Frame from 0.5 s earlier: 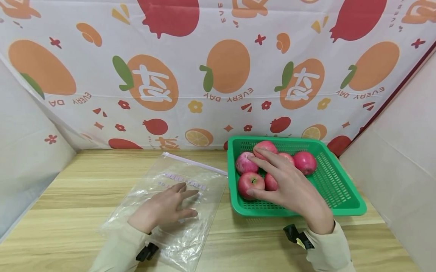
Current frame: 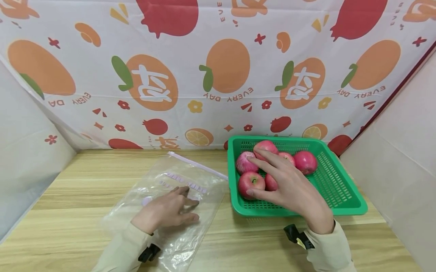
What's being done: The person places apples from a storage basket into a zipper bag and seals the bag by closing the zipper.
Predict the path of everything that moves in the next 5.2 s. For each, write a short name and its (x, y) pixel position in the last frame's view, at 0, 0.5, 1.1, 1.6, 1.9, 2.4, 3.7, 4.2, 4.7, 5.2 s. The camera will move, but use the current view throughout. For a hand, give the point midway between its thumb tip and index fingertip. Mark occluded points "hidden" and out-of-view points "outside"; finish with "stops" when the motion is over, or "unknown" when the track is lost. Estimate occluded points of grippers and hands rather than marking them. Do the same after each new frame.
clear zipper bag: (170, 207) (167, 204) (162, 208) (156, 210) (156, 210) (153, 207) (146, 198) (143, 191) (143, 187) (153, 186)
left hand: (186, 214) (182, 219) (187, 225) (197, 216) (201, 220) (201, 225) (183, 214) (171, 199) (166, 181) (165, 178)

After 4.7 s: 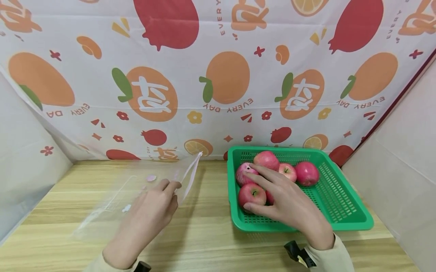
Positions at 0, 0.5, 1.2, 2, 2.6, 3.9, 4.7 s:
clear zipper bag: (140, 199) (151, 199) (154, 199) (168, 201) (177, 206) (182, 208) (183, 208)
left hand: (164, 193) (163, 190) (162, 193) (170, 202) (176, 209) (167, 199) (165, 193)
right hand: (232, 191) (232, 191) (231, 191) (223, 197) (214, 201) (219, 211) (217, 211)

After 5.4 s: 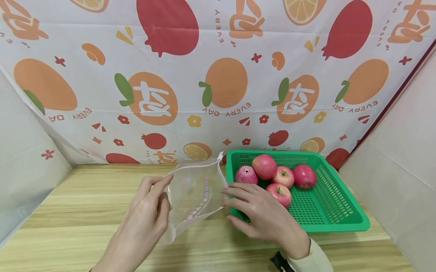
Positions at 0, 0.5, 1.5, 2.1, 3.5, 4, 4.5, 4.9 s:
clear zipper bag: (184, 204) (183, 202) (182, 213) (181, 212) (172, 213) stops
left hand: (157, 184) (153, 187) (159, 198) (148, 190) (160, 193) stops
right hand: (213, 213) (219, 209) (219, 208) (221, 209) (237, 184) (246, 175) (250, 163) (249, 160)

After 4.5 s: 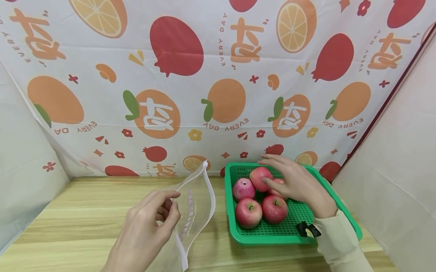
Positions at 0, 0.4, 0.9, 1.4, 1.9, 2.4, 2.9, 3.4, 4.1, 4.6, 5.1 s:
red apple: (262, 179) (262, 179) (262, 179) (261, 178) (261, 178) (261, 179) (261, 176) (262, 173) (265, 167) (268, 163) (272, 160)
right hand: (250, 174) (248, 171) (244, 174) (243, 177) (245, 180) (246, 181) (245, 177) (245, 175) (249, 169) (253, 166) (257, 163)

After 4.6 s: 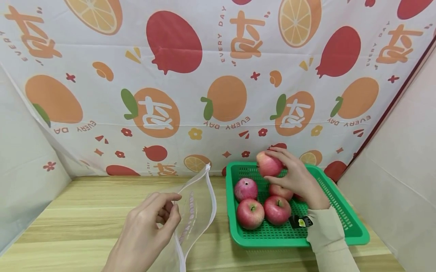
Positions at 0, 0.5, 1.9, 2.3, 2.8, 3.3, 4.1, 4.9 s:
red apple: (270, 163) (274, 160) (277, 158) (271, 160) (263, 166) (256, 174) (248, 184) (232, 192)
right hand: (255, 166) (259, 163) (265, 163) (258, 165) (250, 172) (242, 182) (234, 192) (217, 200)

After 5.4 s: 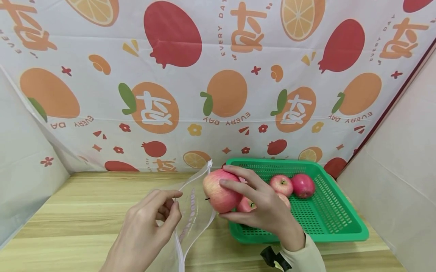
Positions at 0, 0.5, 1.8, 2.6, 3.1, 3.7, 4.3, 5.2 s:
clear zipper bag: (176, 221) (176, 221) (177, 223) (177, 226) (177, 227) (176, 228) (177, 235) (180, 234)
red apple: (223, 190) (218, 192) (210, 201) (209, 204) (210, 204) (211, 204) (177, 230) (177, 230)
right hand: (208, 200) (206, 201) (198, 207) (197, 210) (197, 210) (200, 211) (209, 197) (234, 179)

